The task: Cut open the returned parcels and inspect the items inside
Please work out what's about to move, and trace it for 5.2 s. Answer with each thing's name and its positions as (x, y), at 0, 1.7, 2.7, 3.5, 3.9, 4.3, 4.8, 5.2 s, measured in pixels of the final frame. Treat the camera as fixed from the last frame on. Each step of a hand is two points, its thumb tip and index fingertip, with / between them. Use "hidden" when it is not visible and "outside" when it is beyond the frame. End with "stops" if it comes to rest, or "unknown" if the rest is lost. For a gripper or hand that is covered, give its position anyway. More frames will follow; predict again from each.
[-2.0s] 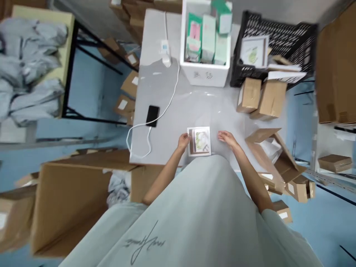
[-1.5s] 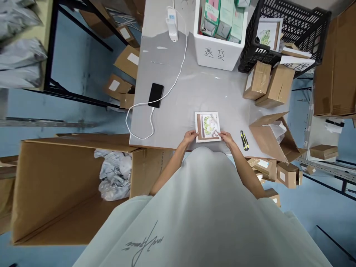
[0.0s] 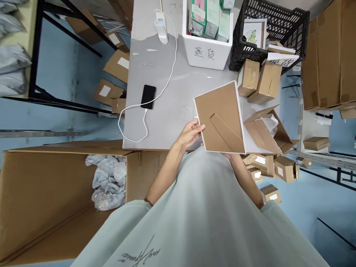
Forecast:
white picture frame with green print: (220, 119) (206, 122) (206, 119) (204, 120) (206, 121) (199, 135) (210, 116) (212, 121)
left hand: (206, 126)/(207, 124) (193, 122)/(192, 119) (197, 119)/(194, 115) (195, 118)/(193, 116) (199, 128)/(195, 116) (197, 128)/(194, 126) (201, 123)/(197, 120) (210, 124)/(206, 116)
right hand: (220, 132)/(216, 137) (227, 128)/(219, 132) (221, 132)/(219, 133) (218, 137)/(218, 137) (220, 137)/(221, 139) (224, 138)/(221, 132) (230, 131)/(229, 129) (233, 130)/(230, 135)

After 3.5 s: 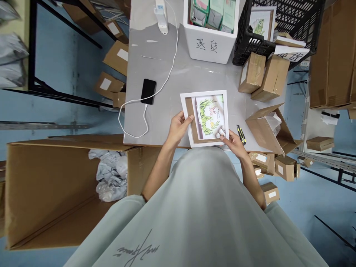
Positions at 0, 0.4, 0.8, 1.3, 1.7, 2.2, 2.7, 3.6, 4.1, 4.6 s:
white picture frame with green print: (205, 118) (206, 118) (199, 132) (210, 113) (212, 118) (242, 88) (280, 21) (270, 31) stops
open cardboard box with white packing: (270, 129) (270, 129) (270, 129) (270, 129) (270, 129) (270, 129) (270, 129) (271, 132) (268, 137) (276, 167)
left hand: (196, 116)/(194, 114) (200, 126)/(196, 114) (197, 127)/(194, 124) (202, 121)/(197, 118) (211, 122)/(207, 113) (242, 93)/(236, 88) (276, 29)/(271, 19) (259, 120)/(253, 114) (257, 127)/(256, 120) (262, 154)/(268, 145)
right hand: (219, 136)/(219, 136) (221, 136)/(222, 138) (226, 137)/(223, 131) (232, 130)/(230, 128) (235, 130)/(232, 133) (265, 107)/(261, 102) (301, 48)/(302, 46) (291, 144)/(291, 144) (282, 156)/(276, 152) unknown

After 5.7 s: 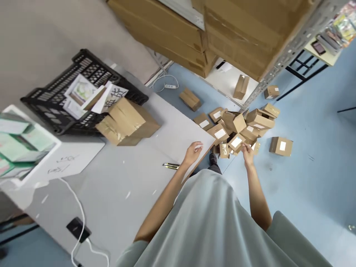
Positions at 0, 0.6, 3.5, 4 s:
long taped cardboard parcel: (135, 119) (135, 119) (115, 185) (127, 190)
left hand: (202, 147)/(202, 145) (146, 186)/(150, 187) unknown
right hand: (243, 144)/(239, 143) (166, 152)/(171, 148) (108, 210)/(119, 191) (125, 185)/(128, 171)

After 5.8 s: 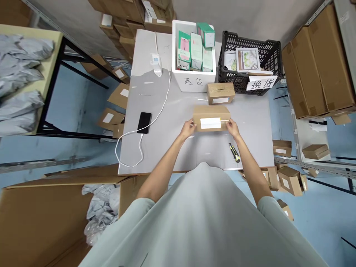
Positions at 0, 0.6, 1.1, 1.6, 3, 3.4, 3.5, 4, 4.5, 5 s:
long taped cardboard parcel: (211, 119) (209, 120) (201, 147) (200, 145) (203, 147) (203, 143) stops
left hand: (198, 125)/(198, 119) (191, 126)/(192, 118) (187, 158)/(185, 148) (186, 155)/(184, 146) (187, 148)/(186, 145) (184, 143)/(186, 143) (183, 146)/(184, 145) (189, 154)/(189, 148) (195, 156)/(191, 146) (189, 149)/(188, 144)
right hand: (225, 121)/(224, 120) (223, 120)/(223, 118) (217, 146)/(217, 142) (216, 155)/(217, 145) (219, 144)/(218, 146) (222, 141)/(219, 141) (223, 143)/(220, 142) (218, 151)/(219, 144) (221, 152)/(218, 145) (222, 144)/(221, 142)

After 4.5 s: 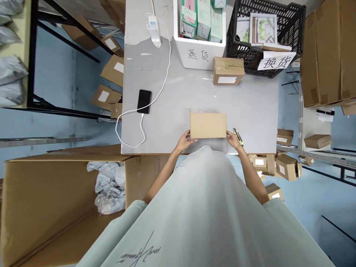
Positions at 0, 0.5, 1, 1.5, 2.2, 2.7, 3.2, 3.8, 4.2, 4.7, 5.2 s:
long taped cardboard parcel: (208, 125) (209, 127) (209, 132) (210, 127) (202, 127) (208, 123) (208, 125) (207, 121) (209, 118) (208, 129) (204, 132)
left hand: (198, 139)/(194, 129) (192, 131)/(190, 127) (195, 136)/(191, 132) (193, 133)/(193, 130) (190, 130)/(188, 123) (197, 135)/(194, 125) (201, 140)/(198, 130) (197, 115)/(196, 110) (196, 126)/(194, 119) (196, 136)/(194, 130) (192, 140)/(189, 136)
right hand: (224, 136)/(221, 129) (226, 128)/(225, 126) unknown

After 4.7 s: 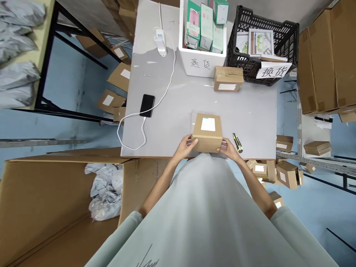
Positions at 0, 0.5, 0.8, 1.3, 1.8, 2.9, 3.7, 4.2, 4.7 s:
yellow and black utility knife: (238, 142) (238, 142) (238, 142) (238, 142) (236, 139) (122, 127) (117, 125) (201, 126) (241, 128)
left hand: (196, 140)/(194, 134) (192, 144)/(190, 140) (193, 139)/(189, 135) (193, 137)/(193, 133) (190, 130)/(190, 125) (192, 132)/(193, 124) stops

